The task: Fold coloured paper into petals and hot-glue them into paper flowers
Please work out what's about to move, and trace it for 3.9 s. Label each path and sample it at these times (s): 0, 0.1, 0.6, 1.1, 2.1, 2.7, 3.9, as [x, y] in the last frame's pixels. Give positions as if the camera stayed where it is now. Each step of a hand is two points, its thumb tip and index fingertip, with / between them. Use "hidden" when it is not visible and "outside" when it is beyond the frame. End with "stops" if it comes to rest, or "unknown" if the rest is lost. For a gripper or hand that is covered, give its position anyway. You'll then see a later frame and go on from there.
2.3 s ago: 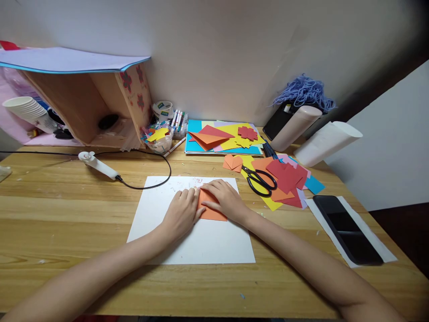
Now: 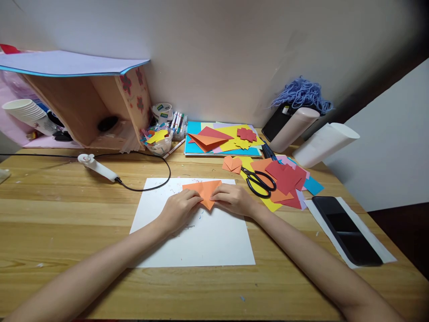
left hand: [198, 202]/[202, 201] [199, 200]/[200, 200] [199, 193]/[192, 201] [196, 192]/[191, 197] [198, 192]/[202, 187] [192, 204]/[208, 193] [193, 204]/[208, 194]
right hand: [216, 201]/[213, 203] [215, 199]/[214, 201] [211, 191]/[217, 194] [210, 190]/[216, 191] [210, 190]/[216, 191] [210, 190]/[216, 190] [218, 192]/[216, 193]

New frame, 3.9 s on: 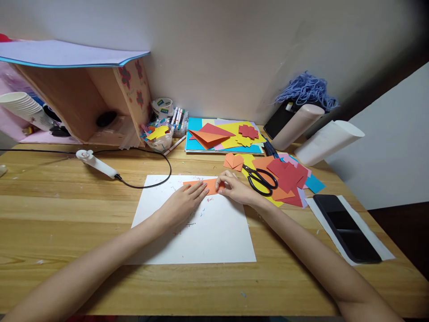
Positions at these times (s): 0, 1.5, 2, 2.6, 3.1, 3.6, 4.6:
orange folded paper: [208, 187] [210, 188] [206, 193] [205, 202] [205, 203] [205, 204] [202, 206]
left hand: [193, 201]/[209, 192] [204, 195]/[207, 189] [202, 183]/[204, 190] [206, 192]/[210, 193] stops
right hand: [219, 190]/[217, 190] [218, 192]/[215, 190] [219, 184]/[212, 179] [216, 189]/[213, 189] [213, 190]/[212, 195] [213, 187]/[213, 196] [207, 198]/[208, 199]

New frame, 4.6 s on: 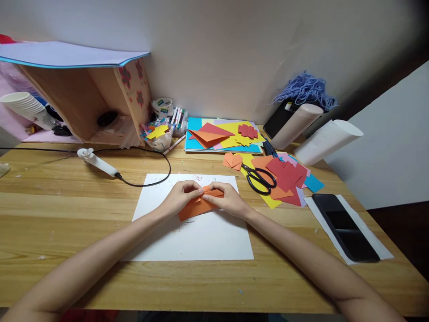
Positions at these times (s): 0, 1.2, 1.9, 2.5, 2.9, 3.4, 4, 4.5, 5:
orange folded paper: [200, 204] [202, 201] [204, 204] [204, 204] [204, 202] [203, 202] [204, 195] [205, 199] [204, 199]
left hand: [204, 191]/[202, 196] [204, 192]/[202, 193] [202, 196]/[203, 198] [203, 195]/[204, 198] [202, 194]/[202, 197] [203, 194]/[202, 197] [197, 190]/[204, 187] [199, 190]/[202, 193] [201, 190]/[201, 196]
right hand: [205, 196]/[206, 197] [207, 193]/[215, 196] [205, 194]/[207, 195] [207, 191]/[208, 194] [209, 196]/[210, 199] [209, 195]/[212, 197] [212, 189]/[211, 189] [207, 192]/[207, 192] [206, 192]/[207, 194]

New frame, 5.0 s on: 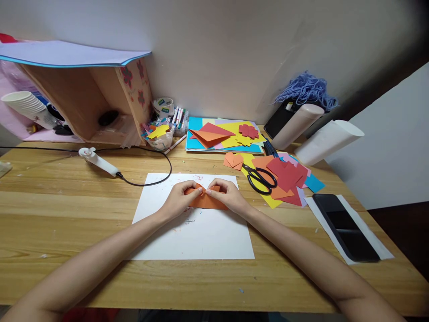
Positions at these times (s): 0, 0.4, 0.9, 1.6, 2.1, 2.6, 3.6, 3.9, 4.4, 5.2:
orange folded paper: [205, 199] [205, 199] [205, 199] [205, 201] [205, 201] [206, 200] [204, 200] [205, 201] [204, 205] [204, 208]
right hand: [207, 191]/[208, 194] [207, 192]/[207, 194] [207, 191]/[208, 193] [207, 192]/[207, 195] [207, 193]/[208, 195] [207, 193]/[209, 195] [210, 187]/[211, 190] [212, 183]/[213, 193] [212, 191]/[212, 197] [211, 198]/[210, 200]

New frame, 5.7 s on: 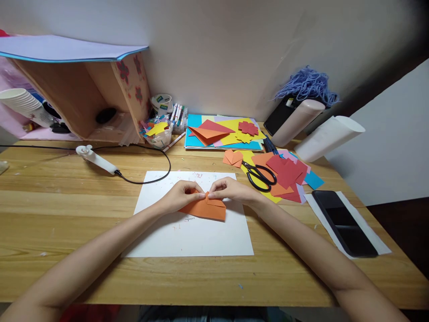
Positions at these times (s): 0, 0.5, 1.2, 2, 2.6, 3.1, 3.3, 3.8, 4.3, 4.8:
right hand: [211, 197]/[210, 200] [210, 196]/[211, 199] [210, 196]/[212, 199] [213, 198]/[211, 201] [211, 197]/[211, 201] [211, 198]/[213, 201] [210, 197]/[209, 199] [208, 191]/[210, 196] stops

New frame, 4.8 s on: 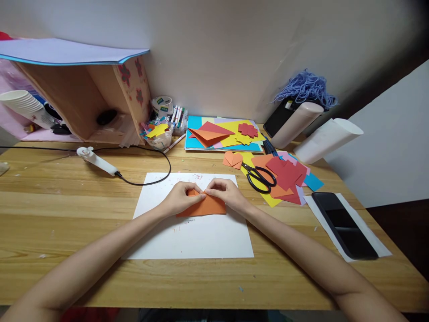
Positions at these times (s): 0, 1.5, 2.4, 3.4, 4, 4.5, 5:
orange folded paper: [203, 205] [203, 203] [202, 201] [206, 196] [205, 199] stops
left hand: [205, 195]/[203, 199] [205, 194]/[203, 198] [203, 191]/[201, 194] [201, 188]/[199, 193] [199, 182]/[193, 196] [202, 192]/[201, 193] [201, 184]/[190, 199]

